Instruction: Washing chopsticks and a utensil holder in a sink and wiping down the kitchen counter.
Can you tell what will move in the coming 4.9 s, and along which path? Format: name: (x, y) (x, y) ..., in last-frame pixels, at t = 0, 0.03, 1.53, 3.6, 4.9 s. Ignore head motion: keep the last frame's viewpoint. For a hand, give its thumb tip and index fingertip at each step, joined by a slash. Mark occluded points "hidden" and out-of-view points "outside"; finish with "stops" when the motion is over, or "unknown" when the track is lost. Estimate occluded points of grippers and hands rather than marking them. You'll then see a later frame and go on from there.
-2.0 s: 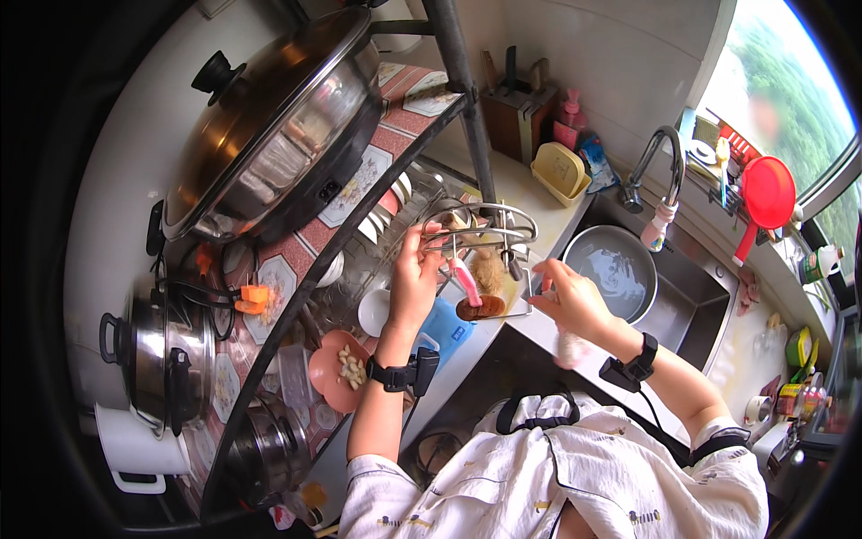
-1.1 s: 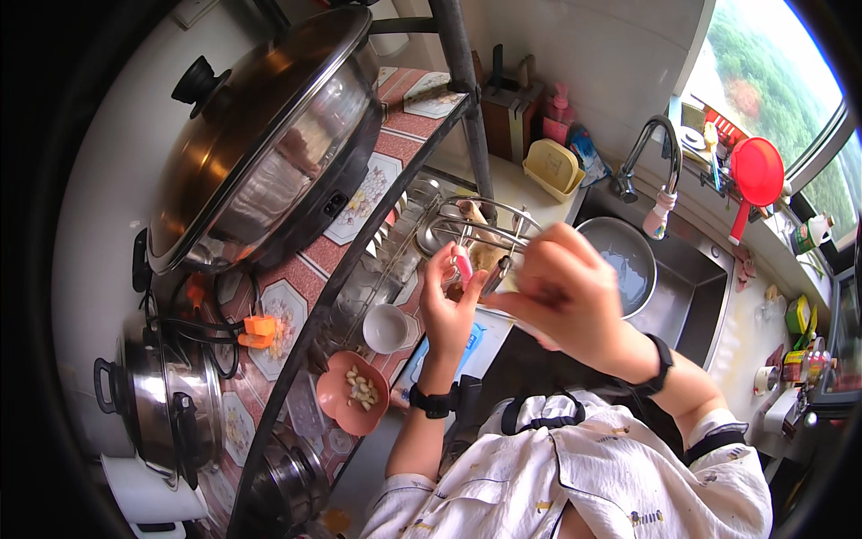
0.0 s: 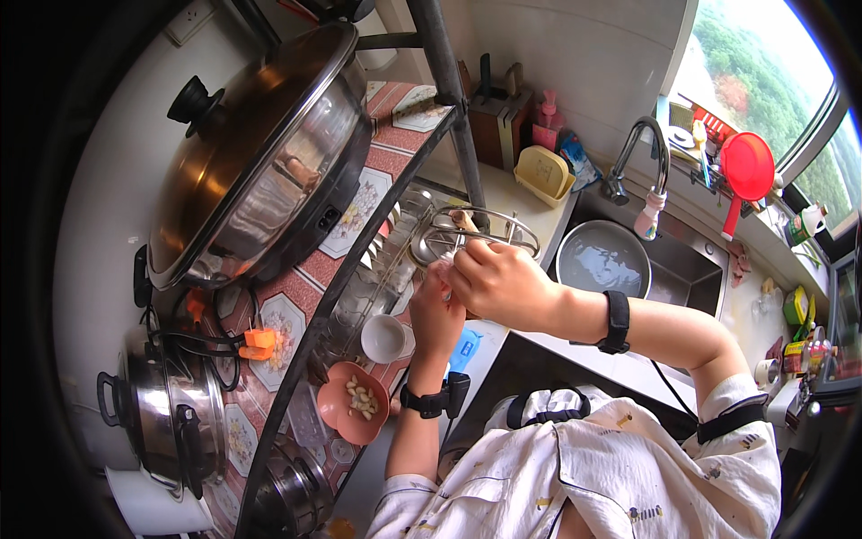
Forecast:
pink-handled pot brush: (446, 276) (446, 273) (464, 275) stops
pink and white cloth: hidden hidden (438, 172) (562, 272) (584, 325)
left hand: (462, 275)/(450, 261) (461, 275)/(449, 258) (504, 388)/(479, 368) (493, 371)/(481, 358) (486, 365)/(474, 350)
right hand: (471, 290)/(463, 270) (473, 292)/(465, 272) (447, 171)/(444, 163) (555, 285)/(558, 285) (585, 322)/(596, 325)

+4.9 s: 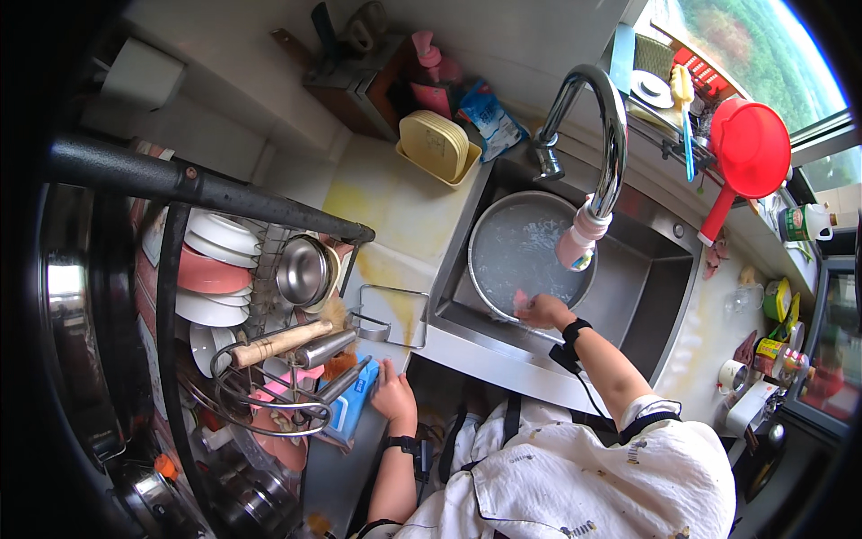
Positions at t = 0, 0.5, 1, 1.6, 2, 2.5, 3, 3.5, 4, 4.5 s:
pink and white cloth: (523, 303) (545, 268) (499, 250) (430, 224) (286, 186) (283, 176) (280, 167) (325, 173) (375, 182) (385, 200)
left hand: (403, 373)/(388, 358) (404, 372)/(389, 357) (409, 370)/(393, 355) (411, 383)/(395, 370) (414, 394)/(396, 382) (422, 386)/(402, 374) (407, 389)/(389, 379) (403, 389)/(388, 380) (416, 380)/(403, 372) (408, 370)/(394, 356)
right hand: (519, 310)/(535, 307) (544, 260)/(540, 244) (557, 255)/(560, 270) (405, 229)/(407, 196) (292, 190)/(284, 177) (350, 203)/(350, 202) (292, 179)/(288, 171) (299, 176)/(302, 159) (367, 205)/(373, 193) (465, 266)/(467, 259)

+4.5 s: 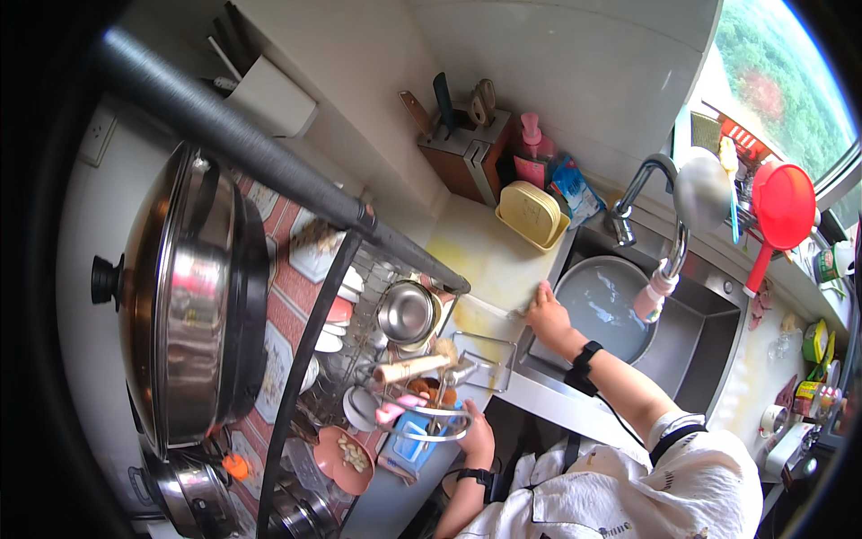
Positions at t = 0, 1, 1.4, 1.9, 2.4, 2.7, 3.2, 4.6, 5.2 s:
metal wire utensil rack: (438, 391) (438, 391) (438, 391) (438, 391) (438, 391) (427, 368) (560, 264) (358, 153) hidden
pink-handled pot brush: (404, 406) (404, 406) (404, 406) (404, 406) (404, 406) (405, 401) (503, 318) hidden hidden
pink and white cloth: (473, 251) (507, 318) hidden hidden hidden hidden (511, 306) stops
left hand: (479, 409)/(468, 395) (481, 419)/(473, 421) (470, 433)/(463, 423) (463, 438)/(456, 441) (453, 422)/(445, 420) (454, 419)/(450, 411) (458, 423)/(456, 416) (446, 426)/(443, 420) (452, 424)/(448, 419)
right hand: (543, 317)/(544, 311) (499, 355)/(492, 309) (471, 361)/(481, 321) (504, 346)/(501, 315) (438, 423)/(402, 348) (434, 379)/(394, 334) (526, 183)/(493, 136) (333, 125)/(334, 99) (301, 133)/(305, 117)

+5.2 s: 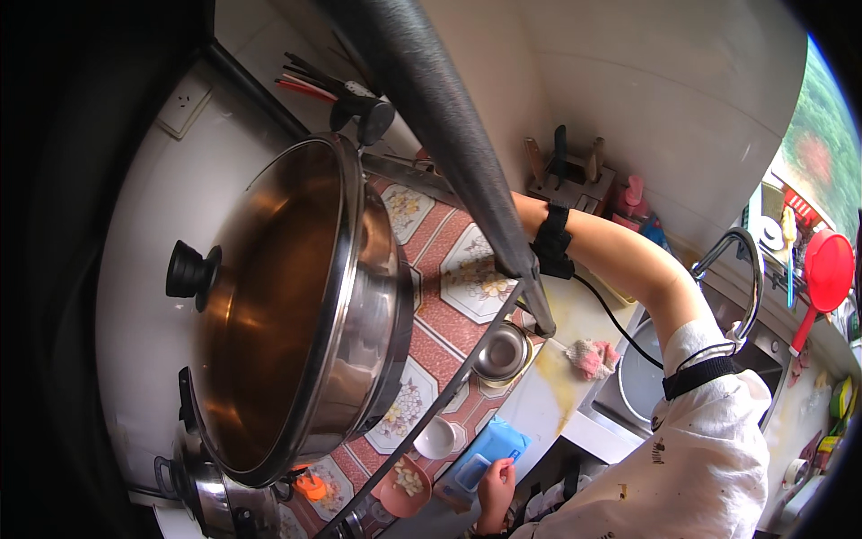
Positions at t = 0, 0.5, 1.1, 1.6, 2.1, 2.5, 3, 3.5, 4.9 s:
metal wire utensil rack: hidden hidden (492, 233) (450, 239) (425, 223) (432, 230) (432, 211) stops
pink and white cloth: (593, 357) (593, 357) (593, 357) (593, 357) (593, 357) (593, 357) (582, 355) (517, 259) (526, 268)
left hand: (513, 465)/(510, 460) (511, 469)/(509, 465) (511, 471)/(509, 468) (496, 491)/(491, 489) (489, 494)/(484, 490) (497, 493)/(492, 487) (495, 471)/(494, 465) (477, 494)/(474, 489) (491, 498)/(487, 494)
right hand: (423, 167)/(424, 150) (424, 179)/(419, 162) (491, 212)/(492, 214) (508, 287)/(504, 287) (485, 269)/(478, 272) (495, 277)/(492, 272) (588, 360)/(583, 351) (483, 272)/(476, 270) (513, 306)/(508, 283)

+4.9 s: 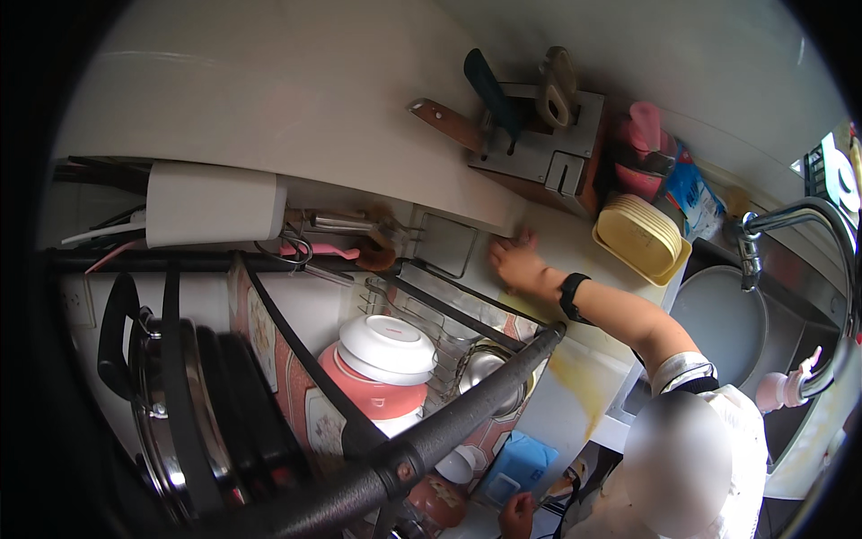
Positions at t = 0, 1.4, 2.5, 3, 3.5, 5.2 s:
pink and white cloth: (515, 240) (658, 442) (731, 415) (581, 406) hidden (779, 470)
blue wet wipes pack: (517, 470) (517, 470) (517, 470) (515, 464) (529, 478) (537, 494)
left hand: (528, 498)/(524, 494) (515, 499)/(503, 502) (489, 484)/(490, 482) (491, 482)/(496, 480) (524, 490)/(529, 488) (502, 495)/(507, 479)
right hand: (514, 284)/(500, 258) (663, 419)/(660, 404) (723, 405)/(723, 391) (595, 415)/(586, 407) (658, 449)/(657, 443) (710, 421)/(714, 406)

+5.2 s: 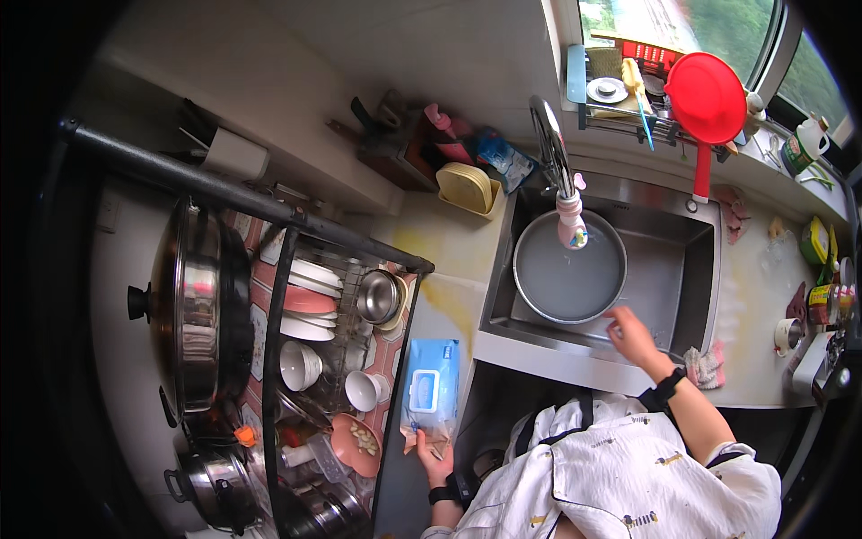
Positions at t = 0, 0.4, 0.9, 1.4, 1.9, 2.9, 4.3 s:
blue wet wipes pack: (430, 391) (480, 367) (479, 275) (455, 253) (481, 247) (466, 260) (334, 212)
left hand: (417, 428)/(422, 418) (439, 409)/(437, 394) (392, 284)/(428, 269) (462, 274)/(441, 257) (499, 285)/(475, 257) (487, 285)/(458, 264) (462, 368)/(455, 354)
right hand: (594, 330)/(593, 316) (521, 332)/(513, 336) (539, 282)/(526, 284) (510, 282)/(515, 271) (510, 218)/(516, 217) (554, 286)/(555, 280) (360, 238)/(360, 200)

